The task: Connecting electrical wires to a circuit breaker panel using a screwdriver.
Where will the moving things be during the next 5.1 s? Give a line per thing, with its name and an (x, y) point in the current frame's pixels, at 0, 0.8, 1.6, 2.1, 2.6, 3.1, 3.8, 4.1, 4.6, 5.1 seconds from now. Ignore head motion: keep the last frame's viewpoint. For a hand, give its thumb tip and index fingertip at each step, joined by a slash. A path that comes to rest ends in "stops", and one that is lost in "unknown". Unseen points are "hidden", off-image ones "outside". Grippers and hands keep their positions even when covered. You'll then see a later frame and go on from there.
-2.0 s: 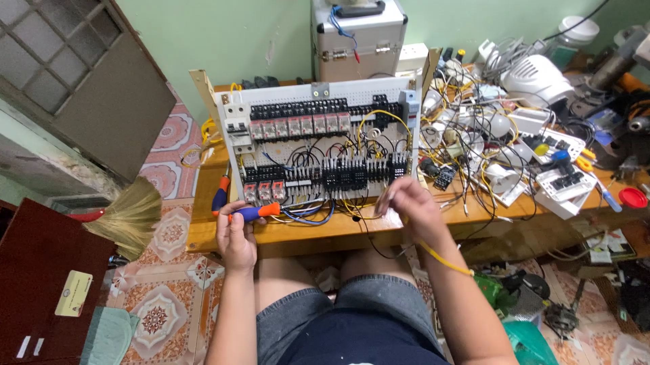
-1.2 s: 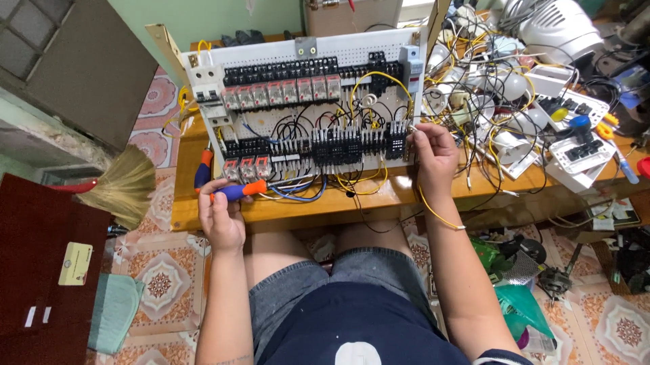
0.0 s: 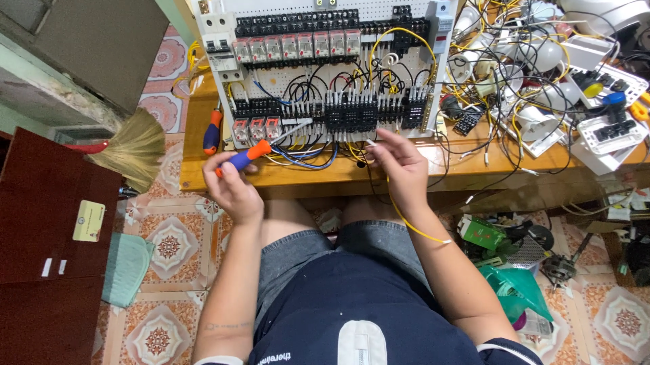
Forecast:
orange and blue screwdriver: (254, 153) (335, 157) (353, 156) (350, 149) (355, 156) (348, 154) (339, 153) (349, 153) (352, 154) (341, 149)
short yellow wire with white ends: (398, 211) (374, 221) (358, 242) (369, 205) (367, 211) (363, 214) (371, 194) (374, 197) (359, 199) (344, 201)
left hand: (225, 165)/(227, 155) (346, 176)/(338, 166) (382, 183)/(368, 153) (369, 176)/(375, 128) (385, 176)/(382, 139) (376, 170)/(359, 119) (371, 161)/(365, 113) (376, 170)/(376, 128) (372, 172)/(368, 141) (356, 168)/(342, 153)
right hand: (376, 149)/(380, 131) (356, 147)/(360, 137) (359, 144)/(359, 133) (363, 146)/(362, 128) (363, 143)/(364, 136) (357, 155)/(353, 142) (362, 166)/(359, 142) (356, 157)/(359, 142) (354, 152)/(354, 148) (347, 146)/(347, 146)

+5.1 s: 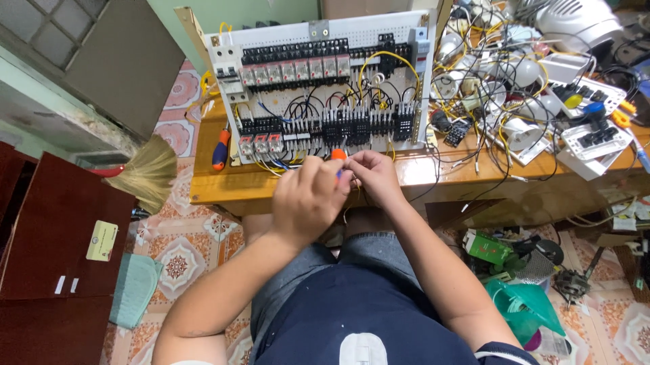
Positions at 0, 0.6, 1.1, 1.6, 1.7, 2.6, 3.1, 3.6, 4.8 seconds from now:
orange and blue screwdriver: (338, 158) (320, 161) (330, 164) (346, 163) (345, 155) (347, 160) (349, 163) (346, 158) (346, 157)
short yellow wire with white ends: (345, 213) (357, 199) (355, 203) (354, 206) (353, 207) (352, 213) stops
left hand: (352, 175)/(339, 162) (329, 175)/(318, 164) (339, 175)/(330, 165) (352, 174)/(366, 159) (355, 169)/(362, 154) (349, 174)/(350, 146) (356, 179)/(345, 142) (365, 182)/(366, 157) (352, 178)/(363, 165)

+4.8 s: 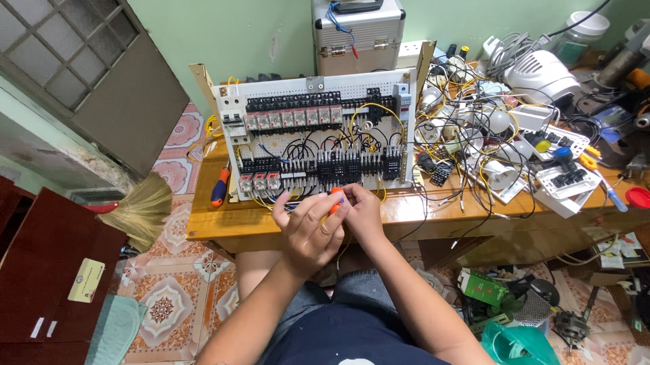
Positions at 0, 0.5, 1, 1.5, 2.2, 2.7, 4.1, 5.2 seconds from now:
orange and blue screwdriver: (336, 197) (338, 198) (335, 199) (333, 195) (337, 204) (334, 202) (357, 226) (376, 209)
short yellow wire with white ends: (342, 251) (340, 250) (340, 253) (343, 249) (341, 252) (358, 256) (395, 238) (391, 228)
left hand: (343, 216)/(352, 205) (346, 219)/(358, 215) (339, 222)/(352, 216) (335, 219)/(350, 211) (342, 216)/(355, 210) (339, 216)/(354, 202) (364, 239)/(358, 233) (381, 221)/(376, 207)
right hand: (337, 194)/(336, 195) (334, 199)/(337, 194) (338, 197)/(337, 196) (337, 196)/(337, 196) (337, 203)/(338, 197) (347, 204)/(344, 213) (439, 282)/(432, 263) (409, 190)/(419, 187)

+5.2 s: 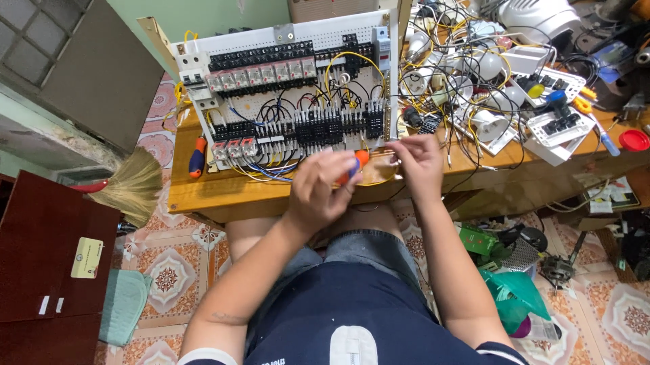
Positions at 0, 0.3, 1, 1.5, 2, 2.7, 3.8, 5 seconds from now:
orange and blue screwdriver: (355, 163) (370, 152) (376, 155) (373, 158) (373, 155) (382, 158) (376, 162) (375, 166)
short yellow wire with white ends: (378, 184) (380, 178) (376, 177) hidden hidden (323, 163) stops
left hand: (362, 175)/(355, 161) (376, 164)/(372, 151) (382, 169)/(385, 157) (378, 172)/(385, 165) (376, 168)/(385, 162) (385, 165)/(397, 156) (380, 178)/(393, 168) (373, 184)/(391, 179)
right hand: (395, 143)/(405, 138) (387, 144)/(391, 129) (382, 142)/(386, 135) stops

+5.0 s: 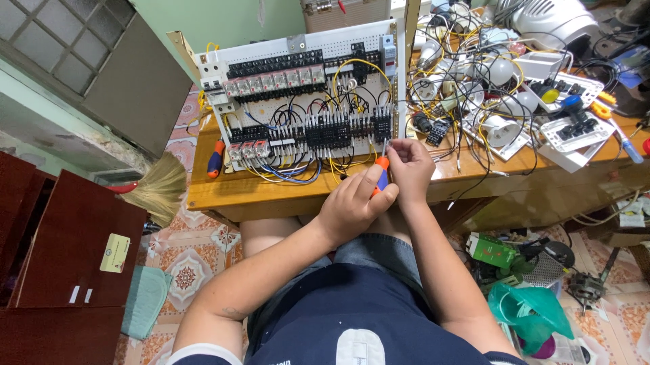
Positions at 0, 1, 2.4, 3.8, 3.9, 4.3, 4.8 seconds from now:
orange and blue screwdriver: (382, 170) (402, 162) (389, 163) hidden hidden hidden hidden
short yellow wire with white ends: (334, 172) (332, 178) (333, 174) (334, 173) (334, 172) (336, 180) (348, 186)
left hand: (379, 188)/(397, 183) (403, 162)/(407, 156) (398, 175)/(406, 145) (400, 166)/(395, 155) (398, 165)/(398, 156) (401, 170)/(408, 153) (407, 160)/(407, 146)
right hand: (389, 149)/(393, 145) (389, 154)/(393, 144) (389, 154)/(388, 148) (389, 158)/(391, 159) (390, 164)/(392, 162) (392, 164)/(394, 157) (392, 151)/(397, 142)

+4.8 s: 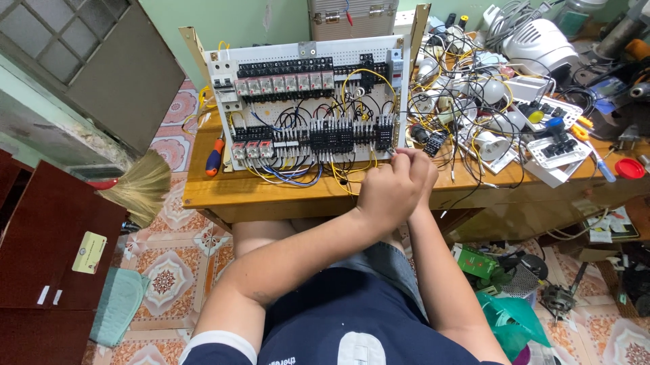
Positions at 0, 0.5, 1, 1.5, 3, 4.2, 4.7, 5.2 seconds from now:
orange and blue screwdriver: hidden hidden (370, 171) (356, 168) (323, 164) (356, 168) (391, 151) (407, 170)
short yellow wire with white ends: (347, 191) (347, 192) (385, 186) (367, 198) (361, 198) (364, 197) hidden hidden
left hand: (414, 167)/(415, 153) (423, 167)/(429, 149) (390, 174)/(384, 149) (374, 159)/(372, 160) (344, 154)/(340, 134) (367, 158)/(369, 139) (403, 157)/(403, 148) (416, 178)/(442, 167)
right hand: (391, 159)/(397, 151) (396, 161)/(400, 151) (389, 164)/(407, 154) (373, 174)/(376, 167) (383, 165)/(386, 165) (384, 164)/(388, 162) (388, 162)/(389, 162) (397, 158)/(396, 166)

